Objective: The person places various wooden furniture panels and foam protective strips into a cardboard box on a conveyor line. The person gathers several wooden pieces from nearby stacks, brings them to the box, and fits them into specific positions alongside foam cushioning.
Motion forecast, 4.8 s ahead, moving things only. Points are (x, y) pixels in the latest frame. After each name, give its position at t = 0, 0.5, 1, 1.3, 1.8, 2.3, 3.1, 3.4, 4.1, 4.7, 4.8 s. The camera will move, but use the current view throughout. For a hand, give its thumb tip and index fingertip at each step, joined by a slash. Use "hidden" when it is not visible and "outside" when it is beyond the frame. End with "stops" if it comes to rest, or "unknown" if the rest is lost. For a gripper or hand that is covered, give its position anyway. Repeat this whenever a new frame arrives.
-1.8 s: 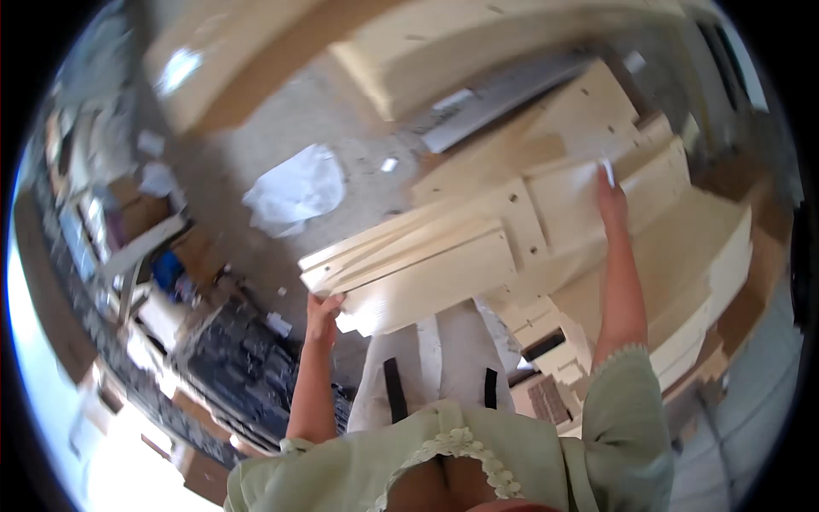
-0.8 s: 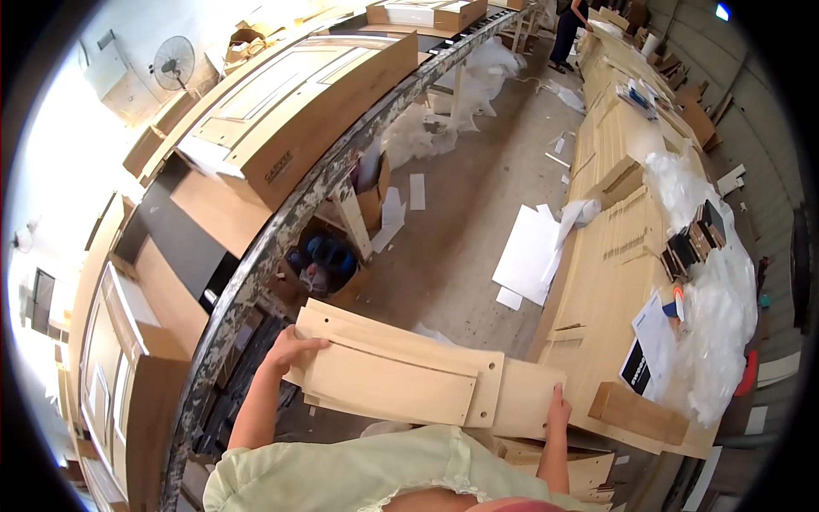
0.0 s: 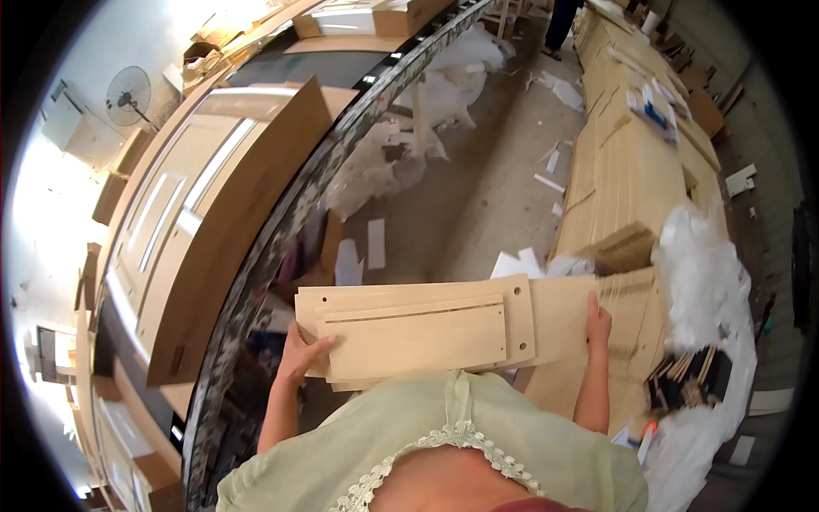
stack of light wooden panels: (435, 333) (499, 157) (485, 32) outside outside (405, 2) (396, 14) (391, 13) (389, 17) outside outside
left hand: (333, 335)/(313, 318) (431, 128)/(405, 130) (431, 34)/(410, 49) outside/(391, 16) outside/(373, 15) (375, 15)/(375, 38) (377, 17)/(366, 30) (392, 27)/(374, 27) (387, 42)/(369, 41) outside outside
right hand: (592, 295)/(586, 308) (624, 202)/(616, 220) (574, 49)/(576, 64) outside/(527, 2) outside outside outside/(423, 3) stops

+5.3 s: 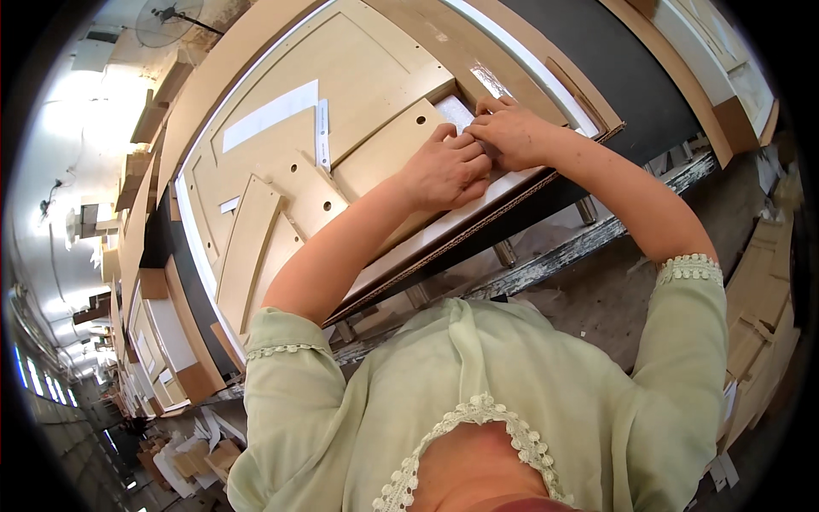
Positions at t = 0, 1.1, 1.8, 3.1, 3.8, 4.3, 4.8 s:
stack of light wooden panels: (282, 224) (286, 234) (284, 261) (249, 286) (251, 306) (249, 307) (242, 311)
left hand: (482, 183)/(479, 174) (451, 179)/(440, 149) (426, 196)/(398, 177) (223, 317)/(236, 316) (219, 325)/(229, 322) (221, 327)/(224, 323) (227, 348)/(213, 331)
right hand: (494, 153)/(481, 139) (461, 137)/(445, 120) (463, 156)/(449, 125) (262, 241)/(259, 207) (305, 246)/(322, 239) (303, 267)/(315, 258) (302, 267)/(315, 241)

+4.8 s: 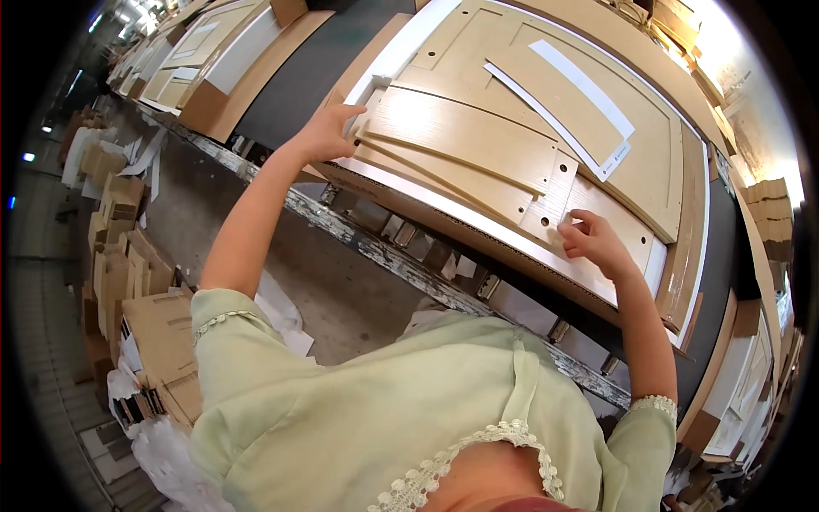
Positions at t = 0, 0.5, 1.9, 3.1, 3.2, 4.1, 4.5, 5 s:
stack of light wooden panels: (461, 154) (458, 150) (424, 137) (576, 207) (576, 208) (558, 219) (541, 193) (575, 157)
left hand: (352, 138)/(361, 107) (389, 118)/(368, 107) (351, 123)/(335, 112) (501, 210)/(520, 145) (506, 210)/(532, 144) (531, 215)/(548, 165) (513, 139)/(499, 114) (351, 435)/(348, 437)
right hand: (562, 221)/(568, 213) (553, 203)/(552, 215) (496, 179)/(506, 164) (648, 237)/(645, 245) (644, 239)/(644, 251) (583, 238)/(603, 205) (590, 221)/(603, 210) (597, 188)/(596, 180)

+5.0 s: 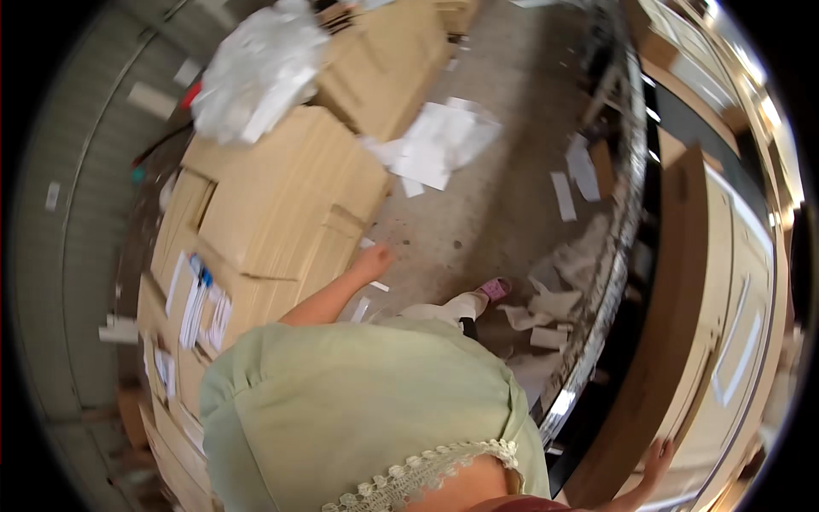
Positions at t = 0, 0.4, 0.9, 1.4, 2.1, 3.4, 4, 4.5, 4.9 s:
long white foam strip: hidden hidden hidden hidden hidden (242, 96) (340, 65) (247, 14) outside
large clear plastic bag of foam pieces: (260, 73) (260, 73) (260, 73) (260, 73) (264, 85) (247, 88) stops
smaller clear plastic bag of foam pieces: hidden hidden hidden outside outside outside (316, 15) (312, 5) (312, 5)
left hand: (391, 259)/(384, 255) (361, 296)/(356, 291) (370, 175)/(370, 174) (348, 94)/(347, 94) (258, 61)/(257, 60) (267, 83)/(263, 97) (383, 38)/(385, 49) (286, 3)/(279, 14) outside
right hand: (659, 440)/(661, 437) (696, 411)/(701, 419) (547, 218)/(553, 202) (527, 110)/(529, 108) (501, 72)/(508, 75) outside (327, 9)/(330, 9) outside outside

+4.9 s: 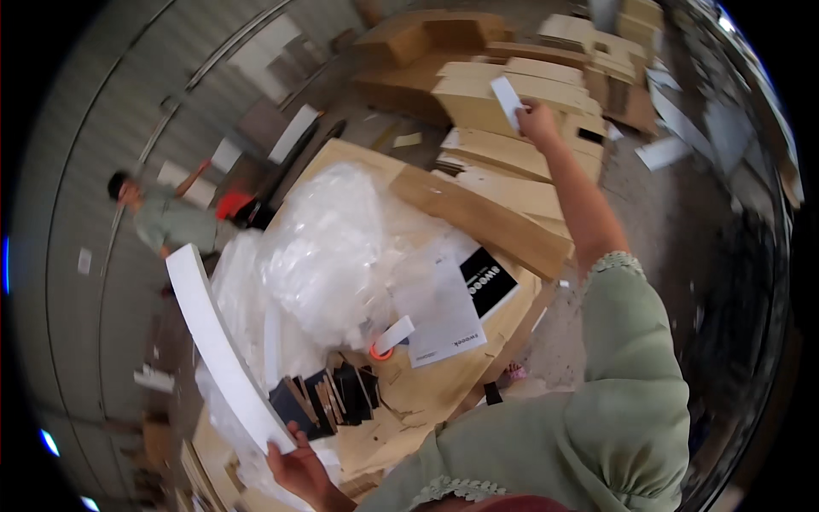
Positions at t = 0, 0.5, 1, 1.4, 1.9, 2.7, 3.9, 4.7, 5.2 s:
long white foam strip: (220, 356) (371, 338) (456, 415) (496, 382) (446, 308) (606, 372) outside outside outside
short white foam strip: (509, 102) (625, 415) (577, 387) (586, 401) (652, 396) (598, 366) (593, 495) outside hidden
left hand: (267, 446)/(267, 427) (332, 439)/(339, 421) (441, 470)/(450, 461) (513, 428)/(511, 427) (463, 345)/(441, 340) (502, 322)/(486, 299) (508, 267)/(459, 230) outside outside
right hand: (515, 110)/(517, 105) (626, 426)/(620, 426) (577, 409)/(577, 405) (595, 418)/(600, 411) (656, 406)/(658, 408) (605, 388)/(600, 388) outside outside unknown

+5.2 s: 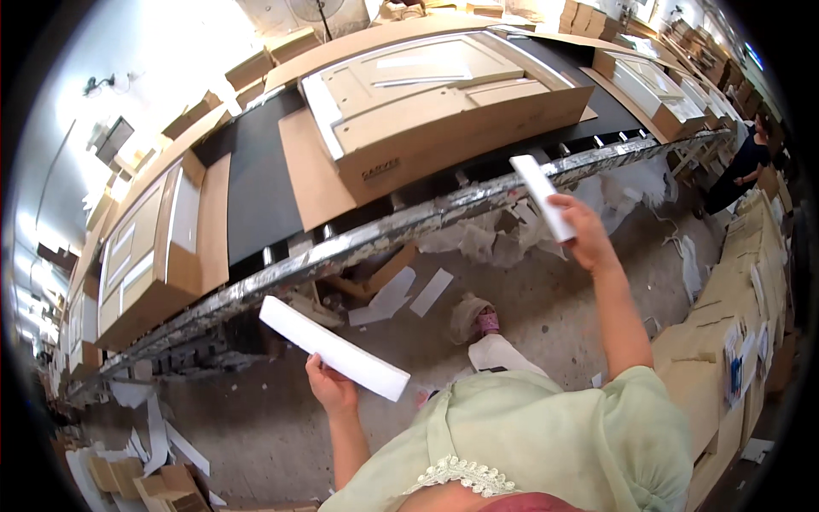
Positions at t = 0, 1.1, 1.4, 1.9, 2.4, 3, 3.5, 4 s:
long white foam strip: (333, 348) (499, 74) (491, 83) (474, 85) (474, 85) (474, 85) (474, 85) hidden
short white foam strip: (543, 198) (614, 114) (614, 122) (529, 76) (432, 129) (430, 129) (410, 123) hidden
left hand: (314, 357)/(321, 345) (486, 77)/(487, 79) (476, 93)/(479, 92) (463, 81)/(462, 81) (419, 139)/(399, 127) (436, 136)/(432, 129) (440, 185)/(433, 187) (499, 422)/(506, 424)
right hand: (566, 214)/(550, 200) (617, 120)/(613, 113) (618, 126)/(614, 123) (542, 79)/(532, 69) (435, 127)/(439, 120) (437, 117)/(424, 110) (412, 120)/(399, 112) (389, 83)/(386, 77)

